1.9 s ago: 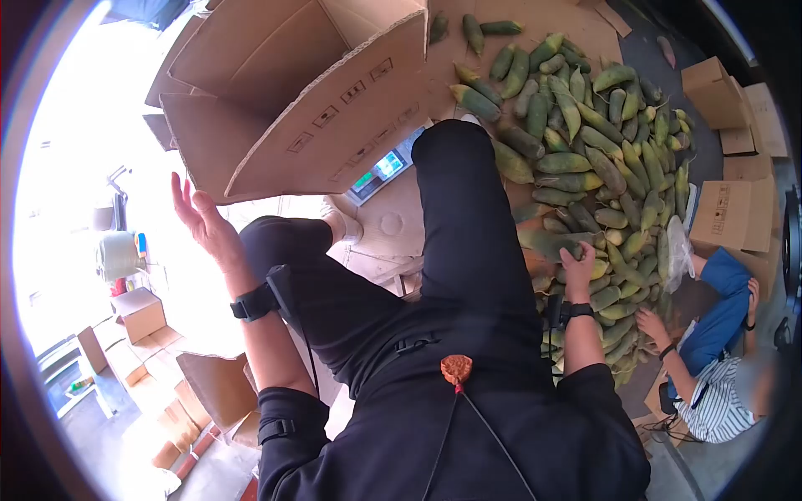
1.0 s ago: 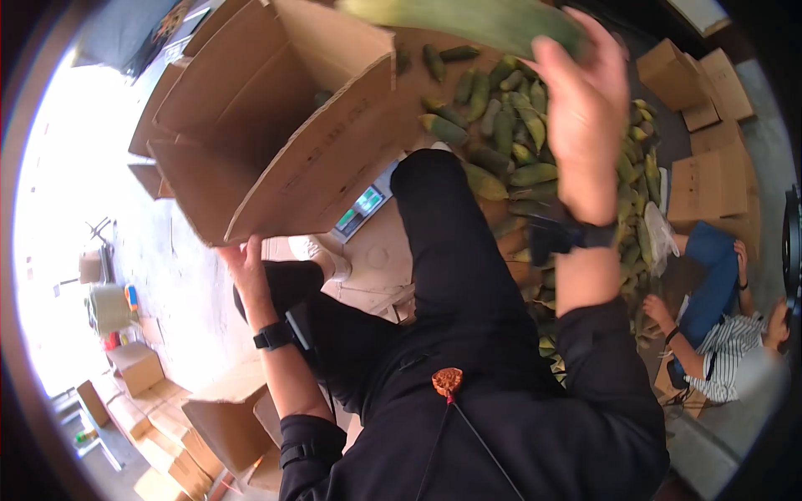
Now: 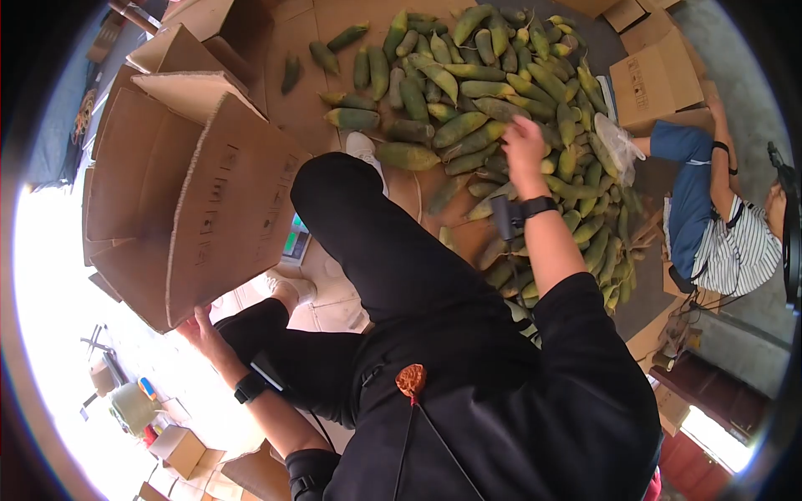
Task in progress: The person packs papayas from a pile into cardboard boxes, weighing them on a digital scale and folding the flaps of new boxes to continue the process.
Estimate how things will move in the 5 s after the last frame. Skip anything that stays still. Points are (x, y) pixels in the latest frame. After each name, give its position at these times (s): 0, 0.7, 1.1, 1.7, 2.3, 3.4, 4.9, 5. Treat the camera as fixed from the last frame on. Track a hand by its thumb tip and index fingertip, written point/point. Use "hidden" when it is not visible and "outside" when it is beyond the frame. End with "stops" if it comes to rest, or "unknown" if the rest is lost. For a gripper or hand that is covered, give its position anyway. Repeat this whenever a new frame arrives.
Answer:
left hand: (195, 304)/(174, 301) (199, 300)/(178, 298) (197, 299)/(176, 298) (197, 299)/(179, 297) (198, 299)/(184, 298) (202, 306)/(190, 308) (206, 295)/(184, 299) (206, 295)/(184, 298)
right hand: (508, 127)/(514, 117) (462, 215)/(463, 217) (482, 244)/(483, 244) (473, 241)/(474, 244) (434, 216)/(438, 200) (444, 224)/(444, 225) (336, 132)/(326, 129) (390, 147)/(383, 144)

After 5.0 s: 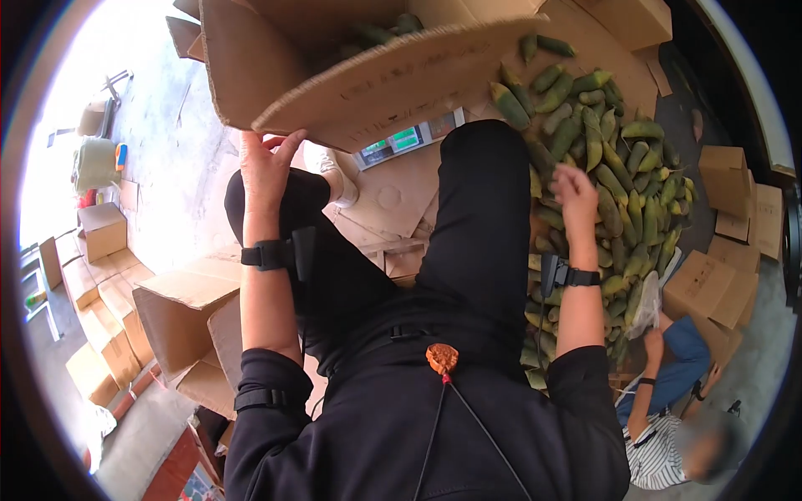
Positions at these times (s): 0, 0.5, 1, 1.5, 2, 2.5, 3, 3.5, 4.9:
pale green papaya: (497, 269) (497, 269) (497, 269) (497, 269) (491, 275) (480, 272) hidden hidden (601, 174)
right hand: (563, 176)/(557, 167) (509, 305)/(508, 310) (554, 316)/(553, 316) (506, 285)/(505, 282) (503, 264)/(504, 248) (489, 264)/(494, 245) (494, 253)/(498, 248) (502, 270)/(509, 262) (648, 241)/(651, 230)

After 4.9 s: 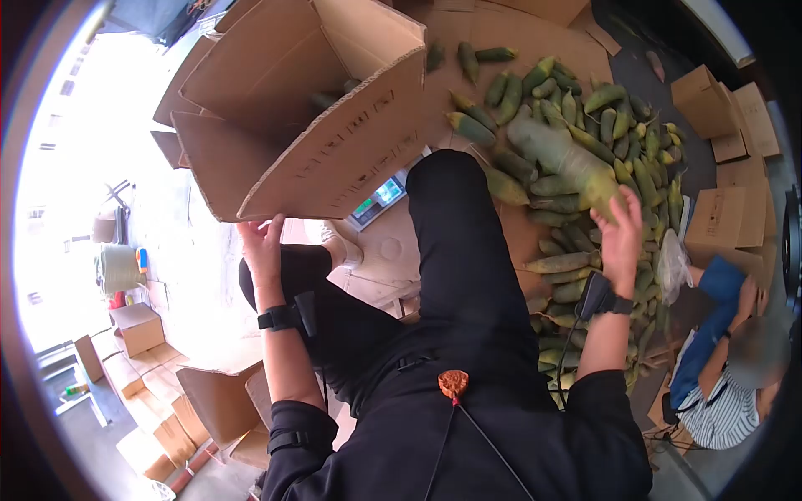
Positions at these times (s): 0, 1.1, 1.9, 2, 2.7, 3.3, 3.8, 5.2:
open cardboard box: (226, 407) (226, 407) (226, 407) (226, 407) (226, 407) (226, 407) (246, 389) (166, 202)
pale green papaya: (564, 157) (318, 104) stops
left hand: (279, 215)/(253, 201) (280, 214)/(257, 200) (277, 213)/(255, 203) (276, 213)/(256, 205) (266, 218)/(239, 208) (239, 390)/(209, 393) (249, 396)/(243, 397) (187, 212)/(171, 205)
right hand: (618, 199)/(620, 187) (531, 278)/(532, 279) (525, 292)/(522, 289) (525, 290)/(522, 287) (498, 272)/(491, 275) (496, 265)/(488, 267) (518, 272)/(508, 271) (519, 242)/(519, 241)

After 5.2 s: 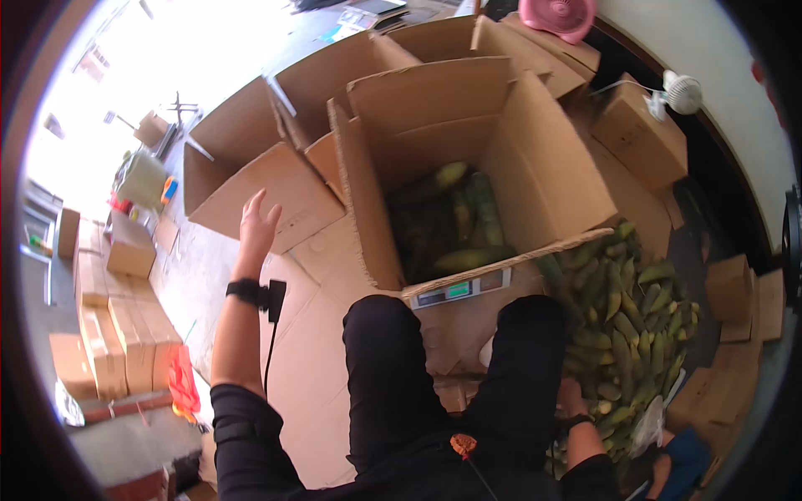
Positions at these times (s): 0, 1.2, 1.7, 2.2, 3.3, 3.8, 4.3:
open cardboard box: (457, 188) (396, 213) (248, 420) (301, 460) stops
open cardboard box: (257, 169) (257, 169) (257, 169) (257, 169) (251, 165) (251, 244) (266, 339)
left hand: (278, 209)/(262, 188) (280, 277)/(285, 278) (244, 485)/(239, 477) unknown
right hand: (555, 381)/(553, 379) (522, 208)/(525, 201) (274, 384)/(279, 371) unknown

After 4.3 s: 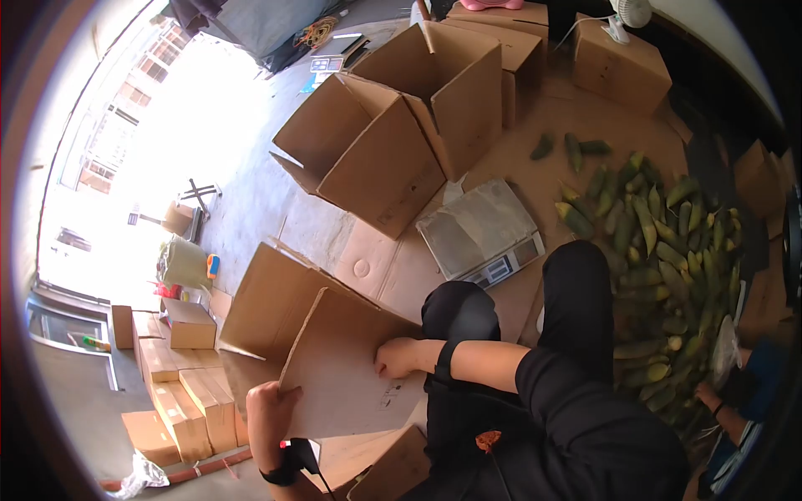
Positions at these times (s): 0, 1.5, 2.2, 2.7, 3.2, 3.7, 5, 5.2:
open cardboard box: (320, 344) (595, 164) (520, 181) (528, 185) (569, 203) (559, 199) (582, 153) (583, 149)
plump yellow-green papaya: hidden (628, 278) (628, 278) (628, 278) (628, 278) (617, 274) (599, 276) (599, 276)
left hand: (298, 393)/(288, 394) (532, 261)/(528, 252) (503, 240)/(494, 241) (500, 223)/(490, 216) (500, 222)/(490, 213) (495, 219)/(480, 215) (499, 220)/(491, 221) (500, 220)/(492, 220)
right hand: (383, 374)/(382, 371) (534, 250)/(532, 247) (503, 262)/(508, 248) (503, 265)/(512, 243) (538, 263)/(530, 256) (620, 287)/(618, 287) (611, 265)/(625, 258) (606, 269)/(619, 266)

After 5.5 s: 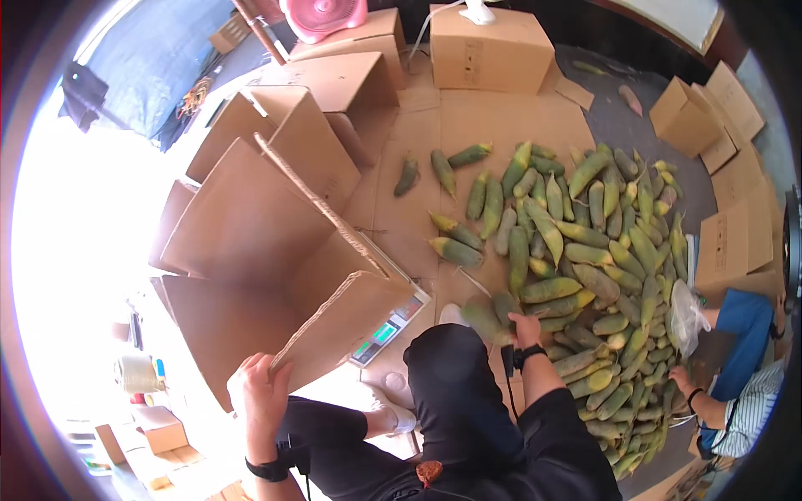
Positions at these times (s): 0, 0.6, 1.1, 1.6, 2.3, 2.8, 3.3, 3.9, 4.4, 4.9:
open cardboard box: (282, 276) (245, 305) (233, 313) (261, 309) (307, 312) (321, 299) (321, 285) (282, 288) (260, 307) (260, 334)
dark stubby papaya: (508, 311) (506, 285) (241, 333) hidden hidden hidden hidden hidden hidden hidden
plump yellow-green papaya: (485, 322) (485, 322) (485, 322) (485, 322) (485, 322) (492, 314) (484, 316) (497, 333) (494, 335) (210, 241)
left hand: (284, 366)/(273, 375) (283, 374)/(275, 379) (284, 377)/(279, 373) (288, 366)/(277, 361) (290, 365)/(280, 362) (283, 363)/(278, 355) (282, 365)/(278, 360) (285, 366)/(273, 373) (287, 370)/(274, 375) (293, 374)/(280, 372)
right hand: (510, 315)/(516, 316) (541, 308)/(542, 290) (261, 322)/(252, 280) (289, 310)/(284, 305) (533, 352)/(535, 352) (518, 337)/(519, 332) (496, 363)/(499, 366) (505, 322)/(504, 326) (544, 274)/(545, 290) (108, 255)/(143, 249)

